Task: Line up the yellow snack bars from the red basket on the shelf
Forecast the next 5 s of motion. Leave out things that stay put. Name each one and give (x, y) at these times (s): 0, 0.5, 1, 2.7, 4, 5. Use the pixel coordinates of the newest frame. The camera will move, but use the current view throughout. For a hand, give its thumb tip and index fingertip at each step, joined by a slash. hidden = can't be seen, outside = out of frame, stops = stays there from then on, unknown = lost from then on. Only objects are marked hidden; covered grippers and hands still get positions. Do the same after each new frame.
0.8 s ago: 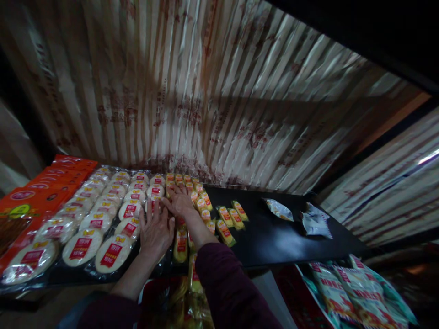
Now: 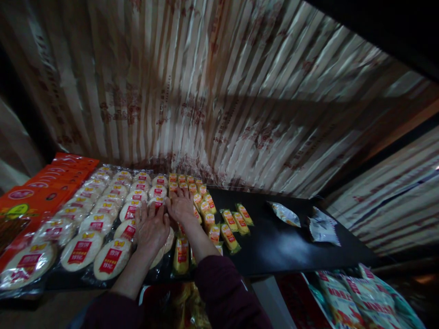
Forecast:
left hand: (165, 215)/(164, 206) (166, 214)/(163, 206) (198, 249)/(197, 232) unknown
right hand: (166, 197)/(171, 193) (191, 212)/(195, 199) (206, 239)/(207, 222) (172, 232)/(162, 219) (168, 221)/(166, 215) (161, 202)/(154, 197)

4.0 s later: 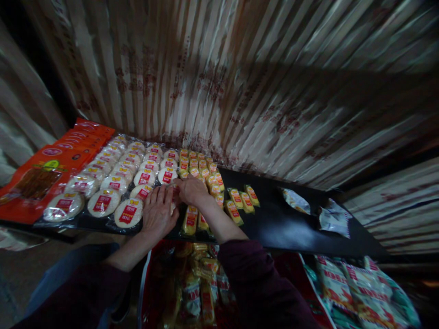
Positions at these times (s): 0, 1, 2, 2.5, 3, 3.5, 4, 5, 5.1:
left hand: (174, 207)/(172, 187) (173, 197)/(170, 183) (171, 204)/(169, 186) (145, 210)/(147, 192) (149, 204)/(149, 189) (161, 213)/(162, 192) (165, 216)/(164, 193) (167, 214)/(166, 193) (168, 214)/(167, 193)
right hand: (178, 191)/(176, 185) (172, 173)/(166, 168) (174, 192)/(168, 184) (152, 209)/(154, 191) (155, 204)/(162, 187) (167, 192)/(167, 181) (168, 185)/(167, 178) (172, 182)/(173, 175) (172, 180)/(172, 173)

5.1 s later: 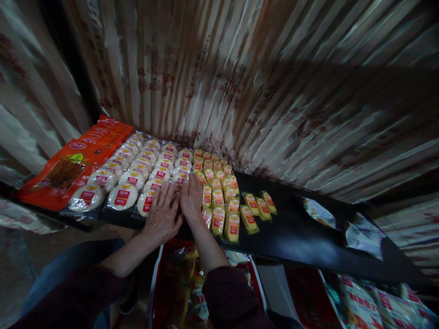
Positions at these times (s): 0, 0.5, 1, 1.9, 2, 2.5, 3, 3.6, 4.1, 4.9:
yellow snack bar: (206, 196) (206, 196) (206, 196) (206, 196) (206, 196) (206, 196) (206, 196) (206, 196) (206, 196) (202, 182)
left hand: (182, 214)/(181, 193) (184, 215)/(184, 195) (212, 246)/(216, 218) (224, 234)/(226, 213) (225, 234)/(226, 213) (224, 237)/(226, 214) (223, 236)/(225, 213) (215, 232)/(220, 211) (211, 229)/(216, 205) (210, 227)/(216, 204)
right hand: (187, 180)/(187, 173) (186, 176)/(186, 168) (237, 214)/(241, 201) (230, 221)/(238, 208) (230, 221)/(238, 208) (234, 220)/(239, 208) (222, 202)/(217, 188) (201, 182)/(197, 182) (195, 174)/(195, 174) (195, 188)/(195, 181)

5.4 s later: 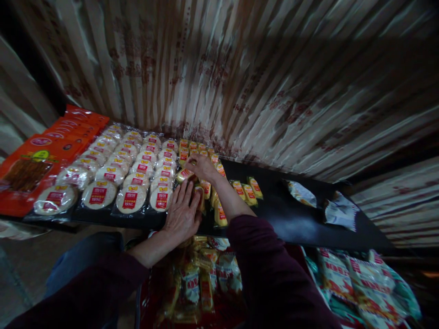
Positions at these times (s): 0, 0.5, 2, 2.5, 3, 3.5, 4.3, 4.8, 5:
left hand: (198, 214)/(200, 191) (199, 202)/(196, 185) (202, 215)/(205, 198) (198, 206)/(195, 185) (194, 202)/(194, 189) (182, 199)/(185, 185) (182, 196)/(187, 184) stops
right hand: (186, 165)/(185, 166) (188, 164)/(184, 163) (188, 157)/(188, 157) (193, 160)/(192, 156) (198, 216)/(196, 201) (192, 212)/(190, 200) (191, 189)/(189, 175) (187, 185)/(184, 173) (188, 181)/(185, 170)

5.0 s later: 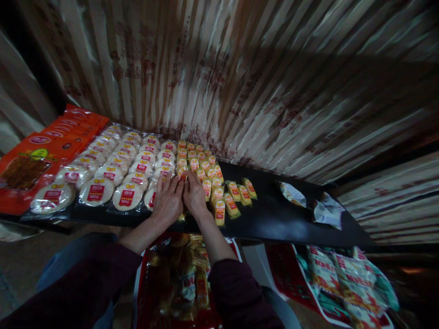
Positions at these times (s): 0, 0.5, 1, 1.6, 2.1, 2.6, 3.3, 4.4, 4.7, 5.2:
yellow snack bar: hidden hidden hidden hidden hidden (182, 205) (179, 208) (182, 199) (183, 198) (183, 196)
yellow snack bar: hidden (193, 203) (193, 203) (193, 203) (193, 203) (192, 200) (192, 209) hidden hidden (195, 220)
left hand: (181, 194)/(183, 182) (182, 195)/(182, 180) (184, 197)/(185, 181) (188, 192)/(185, 181) (188, 192)/(185, 181) (181, 204)/(183, 193) (180, 223)/(184, 208) (181, 217)/(183, 217) stops
right hand: (187, 181)/(184, 171) (184, 170)/(183, 163) (183, 162)/(182, 155) (185, 152)/(185, 146) (186, 147)/(184, 143) (198, 206)/(193, 192) (192, 222)/(187, 211) (191, 209)/(183, 188) (191, 202)/(185, 187) (187, 194)/(184, 184)

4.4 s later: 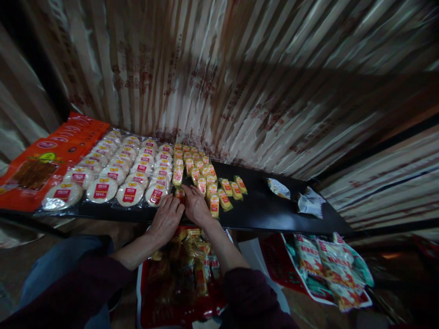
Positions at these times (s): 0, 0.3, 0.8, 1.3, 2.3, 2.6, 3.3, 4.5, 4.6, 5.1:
yellow snack bar: (180, 195) (180, 194) (181, 192) (180, 185) (179, 179) (179, 183) (178, 184) (178, 181) stops
yellow snack bar: hidden hidden (192, 212) (192, 212) (191, 203) (191, 200) (192, 203) (184, 196) stops
left hand: (179, 210)/(182, 211) (180, 210)/(183, 210) (181, 208)/(183, 209) (180, 204)/(183, 200) (177, 198)/(182, 187) stops
right hand: (188, 203)/(180, 185) (188, 198)/(182, 184) (184, 191)/(181, 181) (184, 184)/(180, 176) (189, 189)/(186, 181) (188, 214)/(186, 203) (190, 214)/(187, 205) (181, 201)/(184, 185) stops

